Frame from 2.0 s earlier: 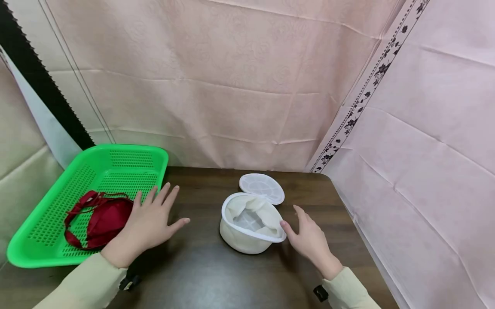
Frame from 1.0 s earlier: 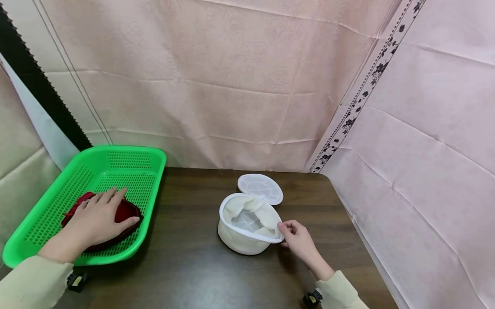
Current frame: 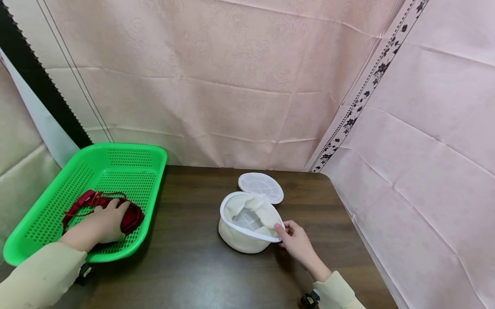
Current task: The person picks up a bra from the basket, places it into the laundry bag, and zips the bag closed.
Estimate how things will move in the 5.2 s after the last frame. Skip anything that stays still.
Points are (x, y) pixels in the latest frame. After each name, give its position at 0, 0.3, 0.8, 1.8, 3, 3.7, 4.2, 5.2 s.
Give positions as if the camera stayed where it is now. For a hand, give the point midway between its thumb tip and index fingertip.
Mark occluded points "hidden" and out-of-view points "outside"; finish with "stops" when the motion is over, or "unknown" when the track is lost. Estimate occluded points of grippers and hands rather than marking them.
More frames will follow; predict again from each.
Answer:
red bra: (124, 215) (124, 215) (124, 209) (160, 170) (241, 181) (245, 195) (251, 207) (241, 215)
left hand: (126, 219) (124, 219) (123, 208) (156, 169) (233, 177) (238, 193) (245, 204) (240, 226)

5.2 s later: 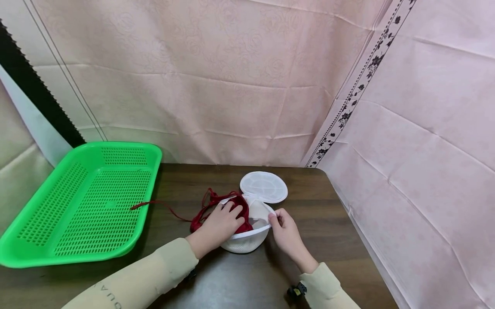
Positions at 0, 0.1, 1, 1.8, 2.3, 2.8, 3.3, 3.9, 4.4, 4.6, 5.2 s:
red bra: (237, 211) (238, 213) (235, 214) (237, 214) (240, 215) (242, 214) (232, 197) (237, 210) stops
white mesh laundry bag: (249, 222) (249, 223) (245, 227) (246, 230) (245, 231) (245, 232) (247, 217) (245, 226) stops
left hand: (236, 222) (236, 222) (225, 211) (225, 209) (230, 208) (235, 206) (222, 193) (224, 204) (210, 221) (207, 224) (201, 212)
right hand: (268, 218) (268, 218) (270, 219) (270, 222) (270, 222) (273, 218) (281, 209) (274, 214) stops

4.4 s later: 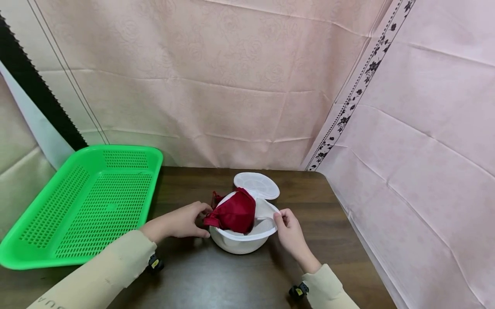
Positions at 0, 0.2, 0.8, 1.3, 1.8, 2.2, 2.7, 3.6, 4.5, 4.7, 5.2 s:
red bra: (234, 212) (235, 212) (234, 211) (235, 211) (238, 208) (243, 208) (248, 213) (243, 215) (249, 214) (249, 214) (244, 213)
left hand: (210, 223) (207, 226) (202, 215) (206, 197) (221, 186) (241, 187) (243, 219) (230, 201) (252, 219) (250, 219) (242, 220)
right hand: (273, 217) (273, 217) (274, 218) (274, 218) (270, 219) (268, 219) (268, 220) (266, 221) (263, 218) stops

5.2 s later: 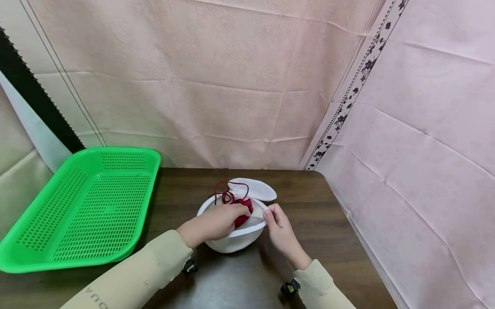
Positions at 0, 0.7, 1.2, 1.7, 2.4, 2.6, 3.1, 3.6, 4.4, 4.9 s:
red bra: (242, 213) (235, 211) (236, 215) (229, 215) stops
white mesh laundry bag: (237, 224) (244, 217) (245, 216) (242, 217) stops
left hand: (241, 220) (233, 225) (236, 215) (228, 196) (226, 192) (227, 194) (224, 194) (214, 185) (212, 182) (218, 185)
right hand: (262, 214) (272, 212) (273, 211) (273, 211) (272, 212) stops

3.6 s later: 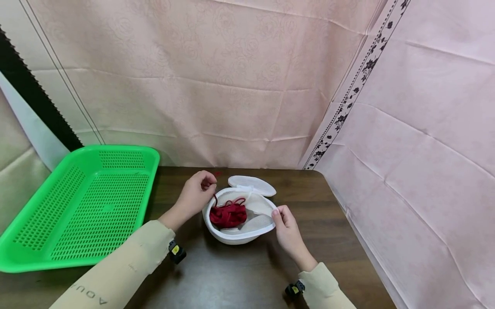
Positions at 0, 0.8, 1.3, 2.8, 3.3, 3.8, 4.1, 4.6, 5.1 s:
left hand: (214, 184) (211, 181) (217, 185) (220, 187) (216, 194) (212, 191) (205, 188) (207, 195) (216, 180)

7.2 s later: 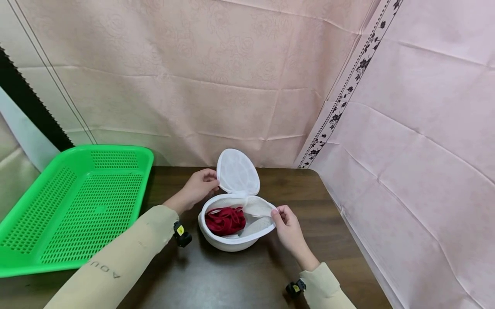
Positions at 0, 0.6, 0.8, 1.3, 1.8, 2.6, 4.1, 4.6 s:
left hand: (218, 180) (220, 180) (220, 181) (219, 183) (216, 188) (213, 195) (228, 196) (235, 192)
right hand: (271, 213) (270, 213) (270, 213) (271, 212) (271, 212) (271, 212) (262, 205) (255, 207)

